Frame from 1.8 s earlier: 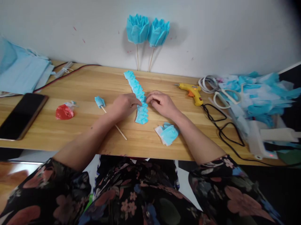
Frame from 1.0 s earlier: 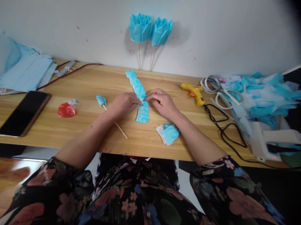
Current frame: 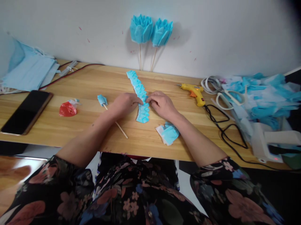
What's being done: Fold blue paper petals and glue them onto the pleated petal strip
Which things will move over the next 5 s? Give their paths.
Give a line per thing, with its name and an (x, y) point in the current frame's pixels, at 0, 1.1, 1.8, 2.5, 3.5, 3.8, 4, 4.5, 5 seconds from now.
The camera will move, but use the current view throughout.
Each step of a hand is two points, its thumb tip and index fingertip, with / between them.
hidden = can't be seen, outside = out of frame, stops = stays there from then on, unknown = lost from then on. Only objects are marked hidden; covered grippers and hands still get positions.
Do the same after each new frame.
pleated blue petal strip: (141, 94) (142, 94) (142, 94) (141, 96) (137, 89) (136, 86) (135, 76) (134, 78) (136, 79)
left hand: (135, 102)/(143, 105) (139, 101)/(137, 103) (140, 101)/(134, 105) (122, 78)/(123, 80) (125, 62)/(127, 62) (125, 53)/(127, 54) (122, 44)/(125, 44) (120, 49)/(123, 44) (118, 34)/(120, 31)
right hand: (153, 101)/(146, 104) (154, 101)/(149, 103) (155, 99)/(147, 100) (157, 93)/(151, 87) (155, 93)/(149, 92) stops

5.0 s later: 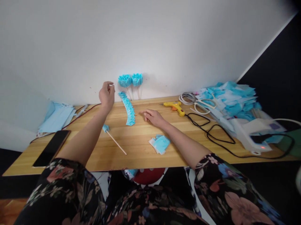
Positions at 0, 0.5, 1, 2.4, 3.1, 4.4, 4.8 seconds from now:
wooden stick with blue bud: (114, 140) (114, 140) (114, 140) (94, 146) (89, 148) stops
small stack of blue and white paper pieces: (160, 144) (160, 144) (160, 144) (160, 144) (163, 144) (146, 119) (148, 122)
blue paper petal square: hidden hidden hidden hidden hidden (144, 123) (131, 111)
left hand: (113, 87)/(114, 84) (124, 145)/(128, 141) (120, 158)/(124, 154) (93, 149)/(94, 139) (155, 142)/(155, 142) (139, 121)/(140, 123) (127, 111)/(127, 115)
right hand: (144, 114)/(140, 114) (144, 112)/(145, 119) (144, 110)/(145, 118) (144, 110)/(145, 118) (144, 109)/(145, 118) (144, 112)/(142, 109) (143, 113)/(140, 116)

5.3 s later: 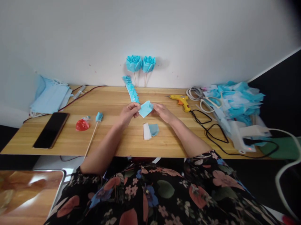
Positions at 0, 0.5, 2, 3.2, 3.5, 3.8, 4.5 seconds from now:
left hand: (143, 106)/(139, 109) (144, 106)/(143, 109) (141, 105)/(139, 109) (136, 103)/(137, 107) (139, 104)/(140, 108) stops
right hand: (152, 105)/(145, 109) (146, 112)/(147, 111) (146, 108)/(148, 110) (151, 102)/(146, 107) (145, 109)/(149, 113) (144, 110)/(150, 114) (151, 102)/(148, 105)

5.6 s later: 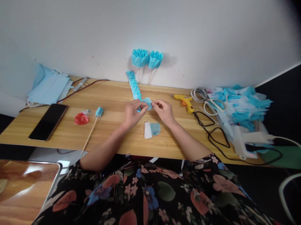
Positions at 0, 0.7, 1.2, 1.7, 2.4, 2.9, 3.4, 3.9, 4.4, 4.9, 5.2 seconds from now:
left hand: (147, 106)/(146, 110) (146, 107)/(146, 108) (144, 104)/(144, 106) (146, 107)/(146, 107) (145, 107)/(145, 108) (145, 105)/(144, 107) (143, 101)/(143, 99) (147, 103)/(144, 106) (144, 101)/(141, 105) (138, 98)/(138, 102) (145, 106)/(146, 108)
right hand: (151, 103)/(151, 106) (149, 105)/(149, 108) (150, 104)/(150, 108) (150, 106)/(149, 109) (149, 106)/(148, 109) (149, 105)/(150, 108) (149, 105)/(149, 109) (146, 109)/(146, 108) (147, 108)/(149, 110) (149, 105)/(150, 110) (149, 106)/(149, 109)

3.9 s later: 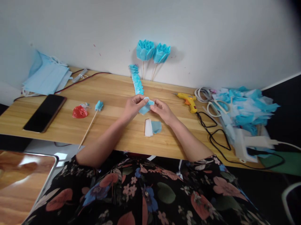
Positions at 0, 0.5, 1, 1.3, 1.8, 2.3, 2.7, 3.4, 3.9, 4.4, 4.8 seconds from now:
left hand: (150, 99)/(146, 102) (147, 98)/(143, 101) (141, 94)/(140, 98) (148, 103)/(148, 105) (148, 103)/(148, 104) (145, 105)/(146, 106) (149, 105)/(147, 106) (146, 93)/(143, 100) (149, 101)/(145, 105) stops
right hand: (149, 106)/(148, 105) (150, 105)/(152, 107) (152, 102)/(152, 107) (152, 102)/(152, 106) (151, 104)/(150, 106) (151, 104)/(149, 106) (151, 105)/(152, 107) (154, 103)/(154, 104) (158, 98)/(152, 103) (156, 100)/(156, 107) (160, 96)/(154, 102)

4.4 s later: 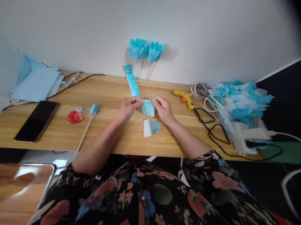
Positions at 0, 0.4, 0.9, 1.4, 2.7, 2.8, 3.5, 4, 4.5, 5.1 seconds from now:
blue paper petal square: (148, 108) (148, 105) (147, 104) (143, 102) (147, 109) (147, 109) (147, 108) (146, 106) (146, 105) (148, 102)
left hand: (145, 102)/(141, 106) (145, 101)/(142, 105) (145, 100)/(142, 103) (138, 95)/(137, 100) (147, 100)/(143, 105) (147, 99)/(142, 105) (144, 96)/(140, 104) (143, 95)/(139, 103) (141, 94)/(139, 102) (137, 93)/(139, 99)
right hand: (152, 99)/(153, 106) (156, 95)/(150, 101) (147, 106)/(145, 93) (146, 108)/(142, 98) (150, 101)/(151, 106) (150, 101)/(151, 106) (155, 97)/(152, 105) (155, 97)/(150, 104) (148, 105)/(150, 106) (150, 102)/(154, 103)

